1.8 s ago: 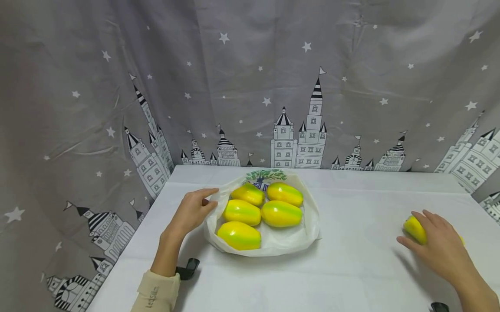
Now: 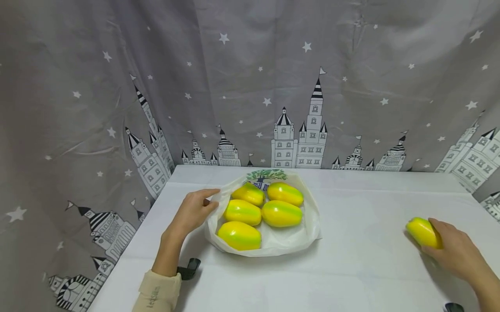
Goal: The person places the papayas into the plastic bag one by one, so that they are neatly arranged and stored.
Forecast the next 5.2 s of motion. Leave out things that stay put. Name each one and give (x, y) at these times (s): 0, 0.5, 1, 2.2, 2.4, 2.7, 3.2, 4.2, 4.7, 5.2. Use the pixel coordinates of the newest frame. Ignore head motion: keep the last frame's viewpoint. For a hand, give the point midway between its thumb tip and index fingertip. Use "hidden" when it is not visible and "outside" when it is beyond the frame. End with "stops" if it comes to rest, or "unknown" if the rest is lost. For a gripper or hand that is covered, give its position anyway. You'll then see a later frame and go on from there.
yellow-green papaya: (426, 234) (425, 234) (425, 234) (403, 218) (396, 215) (387, 214) (365, 216) (311, 223) (288, 222) (279, 226)
right hand: (416, 233) (416, 231) (416, 232) (392, 217) (385, 215) (374, 212) (352, 214) (301, 222) (280, 222) (270, 226)

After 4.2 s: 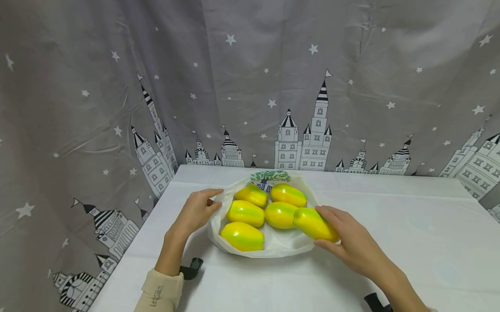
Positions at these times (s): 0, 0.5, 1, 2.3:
yellow-green papaya: (316, 224) (293, 223) (283, 227) (284, 239)
right hand: (305, 224) (284, 223) (274, 227) (276, 236)

